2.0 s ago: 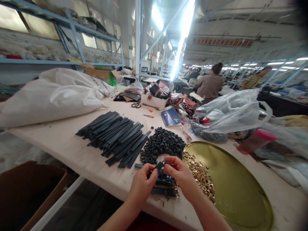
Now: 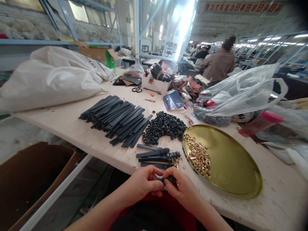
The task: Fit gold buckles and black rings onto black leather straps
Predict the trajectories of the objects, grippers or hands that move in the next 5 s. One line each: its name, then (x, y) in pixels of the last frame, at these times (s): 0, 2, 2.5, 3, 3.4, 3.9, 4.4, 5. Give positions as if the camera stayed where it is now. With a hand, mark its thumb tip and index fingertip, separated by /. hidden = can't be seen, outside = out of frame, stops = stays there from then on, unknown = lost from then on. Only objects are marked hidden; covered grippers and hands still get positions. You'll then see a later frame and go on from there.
black leather strap: hidden hidden hidden hidden (163, 159) (143, 160) (157, 156) (163, 161)
black ring: hidden hidden hidden hidden hidden (156, 143) (164, 150) hidden

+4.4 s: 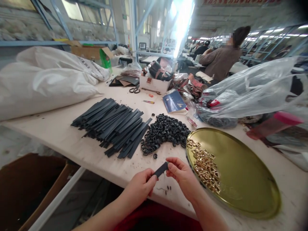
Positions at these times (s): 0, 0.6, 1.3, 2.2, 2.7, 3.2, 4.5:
black leather strap: (158, 173) (166, 180) (168, 159) (159, 190) (163, 185) (160, 184) (158, 184)
gold buckle: hidden hidden (176, 160) (168, 181) (162, 191) (157, 182) hidden
black ring: (155, 156) (155, 156) (155, 156) (155, 156) (155, 156) (155, 156) (163, 178)
left hand: (157, 176)/(156, 184) (164, 182)/(166, 183) (174, 163)/(172, 166) (164, 192)/(163, 199) (163, 190)/(163, 196) (162, 187)/(156, 191) (162, 186)/(163, 191)
right hand: (168, 164)/(167, 163) (182, 168)/(181, 163) (175, 160)/(176, 162) (172, 183)/(170, 178) (167, 182)/(165, 187) (160, 183)/(164, 185) (164, 181)/(164, 176)

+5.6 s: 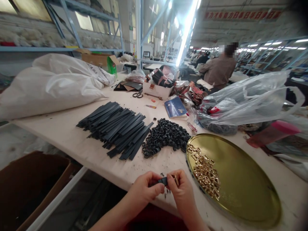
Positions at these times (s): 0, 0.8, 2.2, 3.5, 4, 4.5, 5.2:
black leather strap: (160, 182) outside (154, 179) stops
black leather strap: hidden hidden hidden (146, 186) (147, 192) (161, 186) (161, 167)
gold buckle: (175, 180) (179, 211) hidden (178, 178) stops
black ring: (164, 182) (167, 210) hidden hidden hidden hidden hidden
black ring: hidden hidden hidden (172, 142) (171, 150) (168, 180) hidden
left hand: (165, 188)/(164, 184) (170, 224)/(170, 206) (132, 157)/(130, 156) (156, 165)/(160, 164) (159, 169)/(161, 170) (162, 193)/(165, 190) (158, 172)/(159, 177)
right hand: (168, 175)/(171, 181) (170, 208)/(170, 214) (169, 172)/(168, 174) (173, 144)/(171, 141) (170, 153)/(169, 151) (168, 180)/(167, 179) (196, 155)/(196, 156)

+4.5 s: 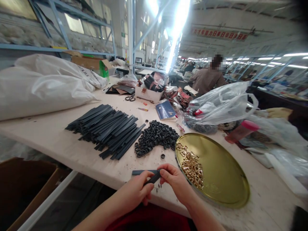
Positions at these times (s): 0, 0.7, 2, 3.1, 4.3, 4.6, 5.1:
black leather strap: (152, 178) (152, 162) (154, 181) (156, 185) (152, 165) (148, 166) (155, 173)
gold buckle: hidden (182, 150) (161, 172) (151, 183) hidden hidden hidden
black ring: (163, 156) (163, 156) (163, 156) (163, 156) (163, 156) (162, 155) (160, 170)
left hand: (153, 184)/(156, 182) (150, 167)/(151, 172) (153, 184)/(156, 191) (155, 185)/(153, 192) (151, 168)/(153, 166) (150, 166)/(149, 170) (155, 176)/(152, 183)
right hand: (159, 172)/(157, 172) (184, 152)/(184, 152) (162, 172)/(158, 164) (157, 186)/(157, 188) (159, 159)/(158, 165) (161, 155)/(160, 154) (161, 173)/(163, 173)

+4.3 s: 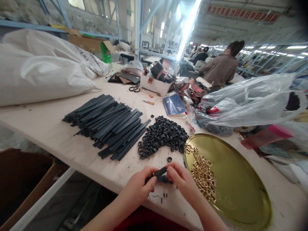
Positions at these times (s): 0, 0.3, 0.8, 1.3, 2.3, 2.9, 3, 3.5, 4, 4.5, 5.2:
black leather strap: (158, 173) (154, 178) (169, 211) (171, 222) (165, 194) (164, 220) (165, 227) outside outside outside (160, 193)
gold buckle: hidden hidden hidden (160, 203) (175, 184) (173, 200) (174, 204) (181, 223) outside hidden hidden
black ring: (169, 159) (168, 158) (169, 185) (167, 189) (164, 189) (161, 203) (162, 207) (162, 225) hidden hidden hidden
left hand: (157, 178)/(158, 174) (156, 175)/(154, 179) (163, 193)/(159, 200) (160, 205)/(164, 204) (169, 195)/(166, 193) (167, 211)/(165, 206) (168, 218)/(166, 210) outside/(165, 229) outside outside (155, 176)/(153, 175)
right hand: (166, 167)/(165, 172) (168, 159)/(167, 158) (173, 194)/(174, 190) (168, 196)/(167, 198) (167, 182)/(170, 188) (165, 200)/(167, 199) (164, 203)/(166, 202) (168, 224)/(167, 224) outside outside (168, 177)/(165, 179)

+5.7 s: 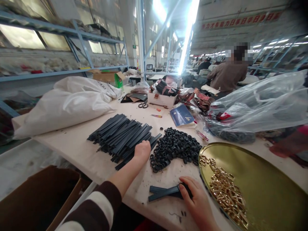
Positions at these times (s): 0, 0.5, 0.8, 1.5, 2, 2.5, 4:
black leather strap: (166, 193) (171, 192) (174, 191) stops
black leather strap: (148, 145) (182, 190) (161, 220) (160, 207) (164, 221) (170, 199) (176, 188)
black ring: hidden hidden hidden hidden (190, 167) (178, 190) hidden
left hand: (149, 145)/(148, 145) (165, 198)/(166, 193) (173, 198)/(176, 199) (169, 193)/(174, 190) (173, 210)/(178, 200) (172, 199)/(172, 213) (176, 191)/(176, 202)
right hand: (181, 186)/(179, 180) (193, 183)/(189, 180) (184, 166)/(182, 166) (192, 169)/(187, 166) (190, 169)/(185, 168) (182, 190)/(180, 185) (205, 166)/(203, 169)

